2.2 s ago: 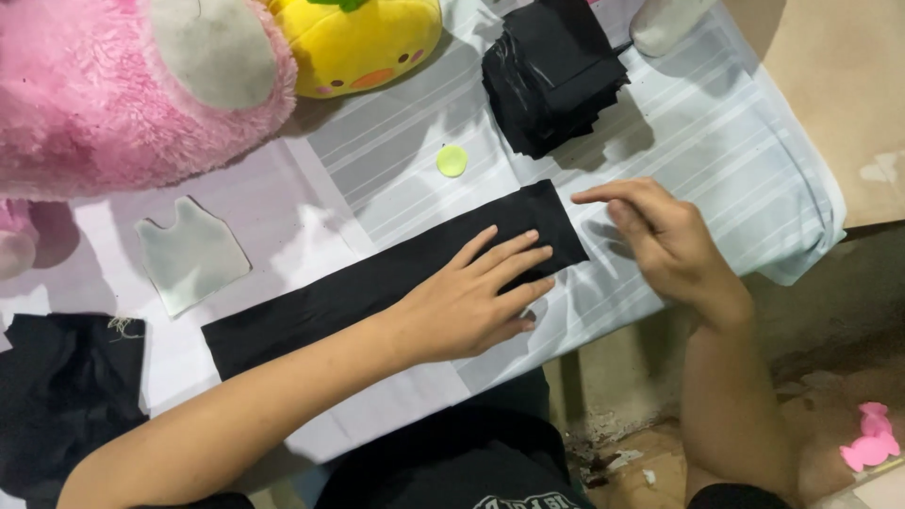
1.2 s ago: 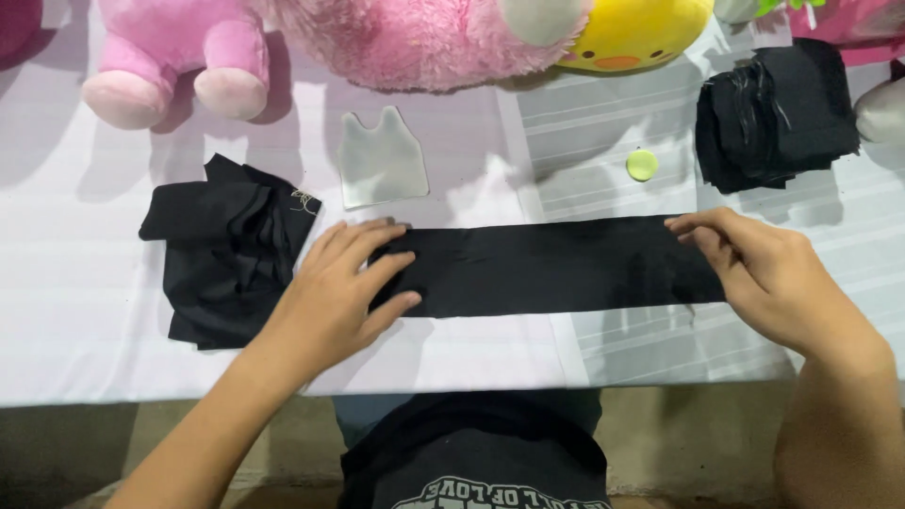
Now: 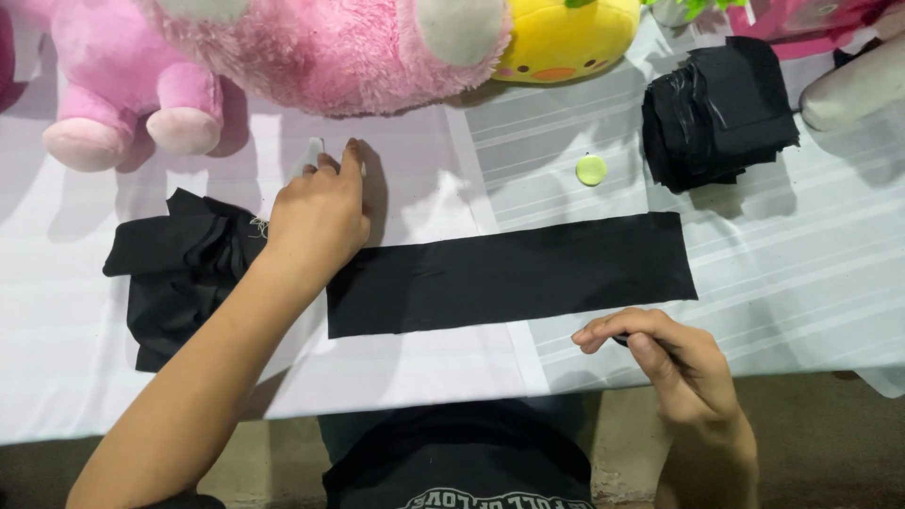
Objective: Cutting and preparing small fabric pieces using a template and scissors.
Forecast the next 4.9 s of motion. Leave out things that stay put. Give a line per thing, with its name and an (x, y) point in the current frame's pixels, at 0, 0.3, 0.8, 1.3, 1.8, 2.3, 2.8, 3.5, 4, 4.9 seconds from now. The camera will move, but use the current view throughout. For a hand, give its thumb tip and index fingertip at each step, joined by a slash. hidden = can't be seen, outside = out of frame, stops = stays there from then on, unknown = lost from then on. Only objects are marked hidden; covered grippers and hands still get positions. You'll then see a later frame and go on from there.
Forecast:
long black fabric strip: (512, 277) (512, 277) (512, 277) (512, 277) (512, 277) (530, 273) (518, 276) (489, 289) (489, 289) (512, 282)
white vest-shaped template: (317, 156) (311, 187) (322, 215) (397, 268) (333, 286) (387, 282) (385, 282) (367, 288) (371, 291) (379, 294)
black thread snips: (622, 341) (614, 343) (602, 336) (497, 261) (426, 281) (450, 235) (443, 242) (456, 245) (445, 241) (440, 250)
left hand: (342, 211)/(347, 142) (352, 225)/(363, 170) (278, 229)/(266, 165) (372, 302)/(346, 257) (328, 289)/(373, 293) (321, 315)/(309, 287) (331, 331)/(327, 282) (331, 314)/(329, 299) (328, 333)/(322, 296) (344, 303)/(340, 263)
right hand: (637, 340)/(597, 335) (632, 330)/(590, 334) (608, 301)/(572, 301) (450, 263)/(459, 256) (377, 287)/(361, 263) (412, 248)/(402, 222) (410, 245)/(410, 236) (415, 263)/(413, 234) (412, 262)/(409, 237) (421, 267)/(413, 243)

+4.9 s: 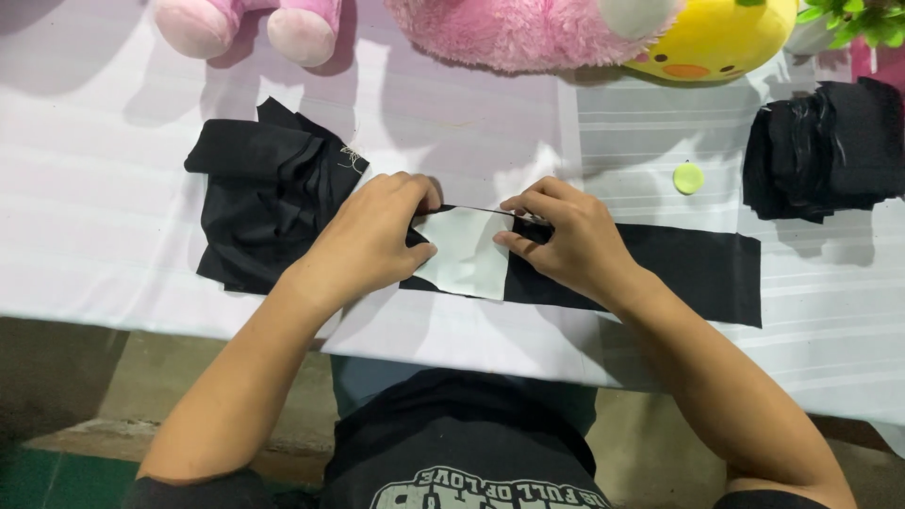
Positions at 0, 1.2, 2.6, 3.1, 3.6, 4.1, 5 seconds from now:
long black fabric strip: (653, 264) (651, 291) (593, 176) (530, 246) (540, 255) (527, 269) (564, 286)
white vest-shaped template: (464, 252) (593, 227) (518, 74) (564, 126) (584, 182) (586, 180) (598, 192)
black thread snips: (532, 222) (695, 234) (674, 257) (567, 314) (566, 328) (567, 333) hidden
left hand: (425, 253)/(430, 212) (579, 242)/(604, 131) (503, 50)/(460, 7) (567, 112)/(583, 66) (585, 166)/(621, 147) (590, 163)/(619, 138) (592, 166)/(633, 148)
right hand: (507, 235)/(506, 209) (614, 239)/(633, 221) (642, 264)/(656, 273) (533, 313)/(557, 325) (542, 304)/(547, 323) (525, 364)/(513, 323) (576, 401)/(578, 378)

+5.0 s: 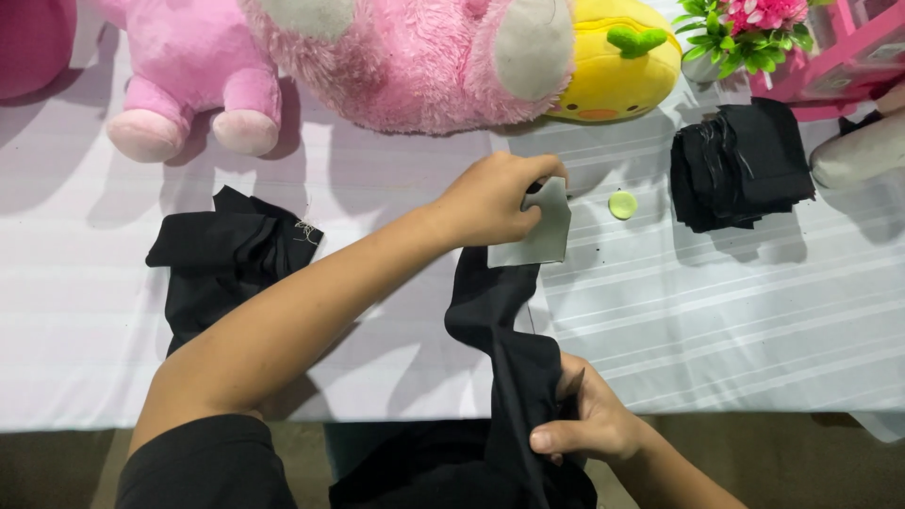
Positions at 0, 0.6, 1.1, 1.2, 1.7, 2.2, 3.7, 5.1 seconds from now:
long black fabric strip: (502, 332) (514, 319) (515, 316) (521, 310) (523, 307) (520, 316) (493, 325) (488, 306)
white vest-shaped template: (537, 232) (565, 190) (540, 211) (539, 207) (538, 192) (521, 226) (498, 233) (497, 220)
left hand: (527, 210)/(561, 189) (546, 172)/(579, 154) (527, 192)/(545, 187) (526, 187)/(545, 184) (512, 176)/(539, 172) (503, 209)/(536, 183) (458, 364)/(473, 341) (476, 266)/(485, 180)
right hand: (530, 441)/(534, 416) (542, 435)/(544, 409) (539, 411)/(527, 372) (552, 404)/(542, 364) (554, 406)/(560, 383) (545, 405)/(550, 380) (692, 316)/(675, 291) (541, 198)/(531, 173)

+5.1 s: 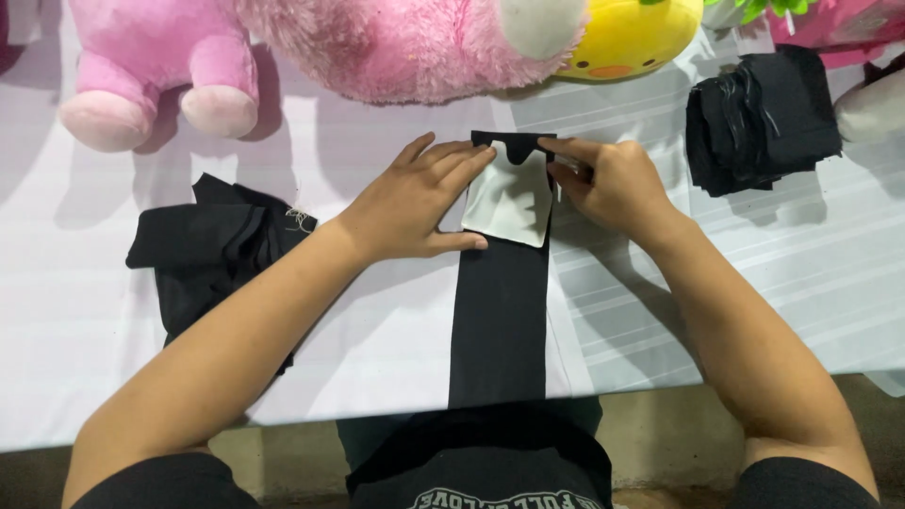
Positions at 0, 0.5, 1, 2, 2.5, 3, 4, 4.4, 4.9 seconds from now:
white vest-shaped template: (509, 198) (504, 192) (505, 184) (500, 184) (500, 182) stops
black thread snips: (577, 170) (566, 201) (566, 206) (561, 208) (558, 205) stops
left hand: (486, 248)/(492, 153) (484, 246)/(487, 150) (483, 249)/(484, 139) (481, 249)/(481, 133) (481, 248)/(480, 131) (481, 248)/(483, 155) (476, 224)/(483, 155) (475, 234)/(476, 149) (482, 222)/(489, 203)
right hand: (550, 169)/(538, 142) (532, 230)/(537, 168) (533, 226)/(542, 166) (528, 226)/(531, 168) (527, 216)/(528, 171) (527, 213)/(529, 165) stops

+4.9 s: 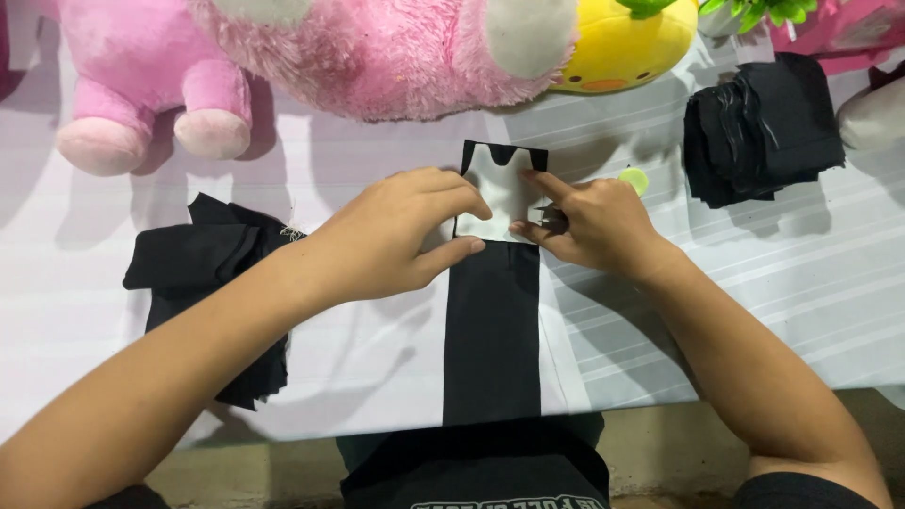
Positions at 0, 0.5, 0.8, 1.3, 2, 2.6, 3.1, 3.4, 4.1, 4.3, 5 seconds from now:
white vest-shaped template: (498, 195) (506, 211) (518, 201) (498, 197) (500, 199) (522, 206) stops
black thread snips: (550, 216) (552, 219) (552, 218) (553, 216) (554, 216) (593, 217) (611, 237) stops
left hand: (475, 244)/(482, 224) (521, 202)/(516, 214) (502, 213)/(508, 208) (456, 162)/(487, 165) (480, 165)/(489, 166) (495, 206)/(511, 198) (486, 208)/(518, 192) (485, 213)/(518, 197) (485, 210)/(517, 195) stops
right hand: (522, 228)/(522, 175) (514, 230)/(521, 170) (524, 225)/(525, 175) (525, 226)/(523, 173) (525, 226)/(525, 174) (576, 233)/(577, 212) (748, 467)/(646, 414) (657, 306)/(650, 267) (703, 240)/(726, 229) (710, 249)/(727, 202) (682, 272)/(692, 249)

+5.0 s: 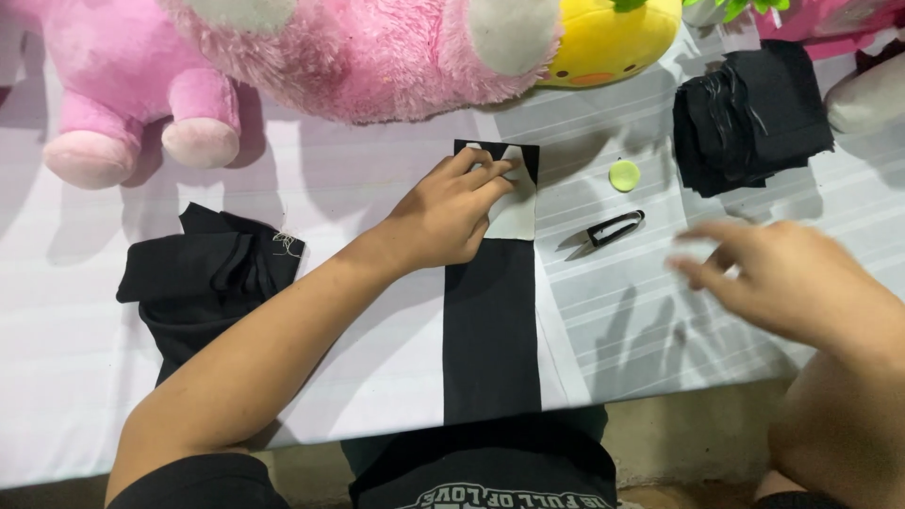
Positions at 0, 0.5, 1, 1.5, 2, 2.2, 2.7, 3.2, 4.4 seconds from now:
round yellow-green tailor's chalk: (624, 175) (624, 175) (623, 182) (613, 145) (536, 146) (534, 145) (533, 144) (532, 143) (535, 160)
left hand: (476, 208)/(506, 189) (478, 211)/(512, 191) (513, 218)/(512, 189) stops
right hand: (675, 266)/(685, 243) (677, 201)/(655, 166) (629, 193)/(638, 174) (611, 147)/(632, 142) (536, 150)/(543, 134) (532, 148)/(545, 134) (531, 149)/(542, 139) (528, 150)/(542, 137) (532, 165)/(542, 155)

